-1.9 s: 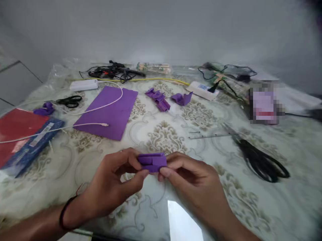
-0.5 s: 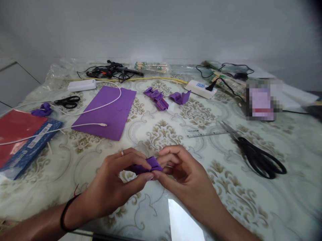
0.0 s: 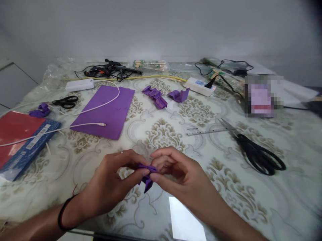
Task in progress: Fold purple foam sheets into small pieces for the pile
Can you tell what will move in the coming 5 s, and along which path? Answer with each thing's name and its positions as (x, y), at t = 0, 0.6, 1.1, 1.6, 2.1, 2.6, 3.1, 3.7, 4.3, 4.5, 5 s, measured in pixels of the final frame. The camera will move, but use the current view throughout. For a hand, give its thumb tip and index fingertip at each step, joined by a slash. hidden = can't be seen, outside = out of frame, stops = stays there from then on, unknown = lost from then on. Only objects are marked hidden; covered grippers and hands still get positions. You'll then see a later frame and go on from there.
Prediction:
folded purple foam piece: (147, 175) (147, 176) (146, 171) (148, 173) (146, 172) (148, 180) (146, 166) (146, 170) (148, 179) (141, 170) (145, 175)
left hand: (148, 169)/(150, 170) (147, 169)/(152, 162) (147, 167)/(151, 160) (147, 166)/(145, 168) (150, 170)/(150, 171) (149, 174)/(147, 180) (148, 169)/(151, 170) (148, 171)/(148, 185) (150, 175)/(148, 186) (146, 168)/(144, 175) (151, 180)/(145, 189)
right hand: (149, 173)/(150, 158) (151, 165)/(150, 160) (151, 167)/(149, 165) (149, 168)/(147, 167) (152, 166)/(147, 153) (149, 170)/(147, 177) (153, 163)/(150, 166) (150, 167)/(148, 177) (151, 172)/(151, 185) (148, 175)/(154, 186) (147, 173)/(156, 187)

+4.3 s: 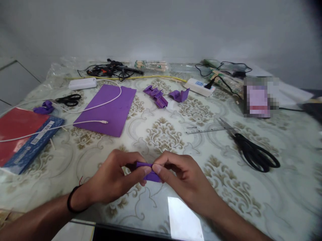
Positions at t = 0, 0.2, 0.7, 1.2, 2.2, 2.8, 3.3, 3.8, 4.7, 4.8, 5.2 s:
folded purple foam piece: (149, 172) (143, 164) (147, 168) (145, 185) (145, 164) (152, 174) (151, 172) (149, 165) (145, 163) stops
left hand: (151, 168)/(150, 179) (148, 162)/(146, 169) (152, 173)/(146, 181) (151, 187)/(145, 194) (150, 165)/(142, 174) (151, 170)/(152, 181) (149, 167)/(148, 182) (156, 169)/(152, 180) (150, 167)/(145, 183) (149, 168)/(145, 183) (149, 171)/(141, 178)
right hand: (152, 165)/(153, 178) (150, 168)/(155, 178) (149, 166)/(157, 179) (147, 174)/(161, 195) (149, 163)/(151, 176) (155, 167)/(156, 177) (155, 167)/(159, 175) (152, 160)/(160, 172) (152, 161)/(154, 161) (151, 160)/(155, 163) (151, 161)/(154, 160)

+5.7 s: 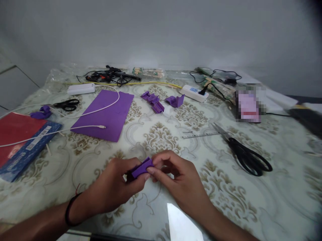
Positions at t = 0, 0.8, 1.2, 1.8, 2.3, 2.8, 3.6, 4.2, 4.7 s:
folded purple foam piece: (141, 169) (141, 170) (146, 172) (144, 168) (141, 170) (142, 167) (145, 183) (145, 175) (149, 166)
left hand: (146, 174)/(135, 183) (145, 173)/(137, 184) (147, 168)/(137, 189) (144, 171)/(137, 182) (142, 171)/(133, 180) (146, 169)/(140, 178) (147, 182)/(141, 192) (144, 166)/(142, 178) (145, 165)/(143, 173)
right hand: (148, 167)/(151, 167) (149, 165)/(153, 171) (151, 167)/(156, 173) (151, 166)/(156, 174) (146, 166)/(149, 173) (144, 170)/(147, 173) (148, 171)/(147, 177) (146, 168)/(150, 178) (145, 168)/(149, 179)

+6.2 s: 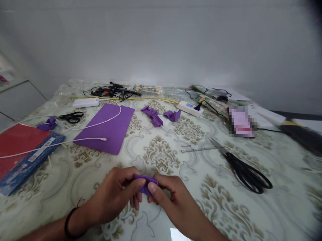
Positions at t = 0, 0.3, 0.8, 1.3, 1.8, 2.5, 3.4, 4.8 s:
left hand: (148, 179)/(142, 196) (147, 177)/(145, 199) (146, 180)/(143, 201) (147, 180)/(140, 199) (147, 184)/(142, 197) (146, 184)/(137, 193) (146, 183)/(142, 192) (143, 178)/(134, 195)
right hand: (145, 181)/(149, 202) (148, 178)/(153, 201) (146, 180)/(149, 204) (148, 178)/(156, 206) (149, 175)/(156, 198) (149, 180)/(153, 192) (148, 183)/(159, 198) (151, 176)/(154, 189)

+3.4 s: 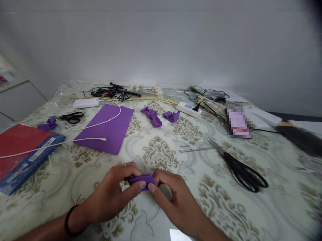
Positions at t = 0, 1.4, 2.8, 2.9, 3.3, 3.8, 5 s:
folded purple foam piece: (143, 181) (146, 179) (144, 175) (141, 174) (135, 164) (134, 167) (137, 165)
folded purple foam piece: (156, 122) (156, 122) (156, 122) (156, 122) (154, 122) (144, 146) (150, 158)
left hand: (145, 182)/(142, 191) (143, 177)/(134, 194) (142, 173)/(142, 180) (140, 170)/(138, 175) (130, 160)/(134, 155) (136, 160)/(134, 145) (134, 169)/(142, 169)
right hand: (147, 182)/(158, 197) (150, 175)/(153, 188) (147, 175)/(145, 184) (146, 173)/(142, 175) (155, 121)/(157, 116) (146, 142)/(145, 143) (154, 156)/(155, 155)

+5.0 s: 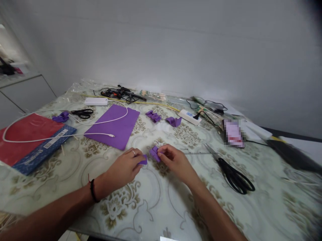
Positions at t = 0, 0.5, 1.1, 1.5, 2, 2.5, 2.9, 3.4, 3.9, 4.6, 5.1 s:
folded purple foam piece: (142, 160) (146, 163) (145, 164) (150, 161) (146, 156) (144, 158) (146, 155) (148, 154) (150, 154) stops
folded purple foam piece: (155, 118) (155, 118) (155, 118) (155, 118) (156, 117) (161, 122) (161, 152) (160, 156) (161, 156) stops
left hand: (139, 163)/(146, 164) (147, 169)/(147, 170) (144, 166)/(150, 167) (143, 165)/(154, 162) (149, 179)/(156, 161) (148, 181)/(156, 162) (149, 180)/(156, 162) (148, 180)/(159, 163) (155, 182)/(162, 161) (151, 181)/(161, 161) (150, 176)/(160, 159)
right hand: (159, 153)/(159, 153) (154, 152)/(154, 158) (154, 154)/(155, 156) (154, 157)/(152, 154) (157, 120)/(158, 116) (160, 119)/(162, 119) (159, 151)/(157, 149) (161, 154)/(156, 152) (153, 117)/(153, 114) (161, 158)/(156, 156) (162, 162)/(156, 155)

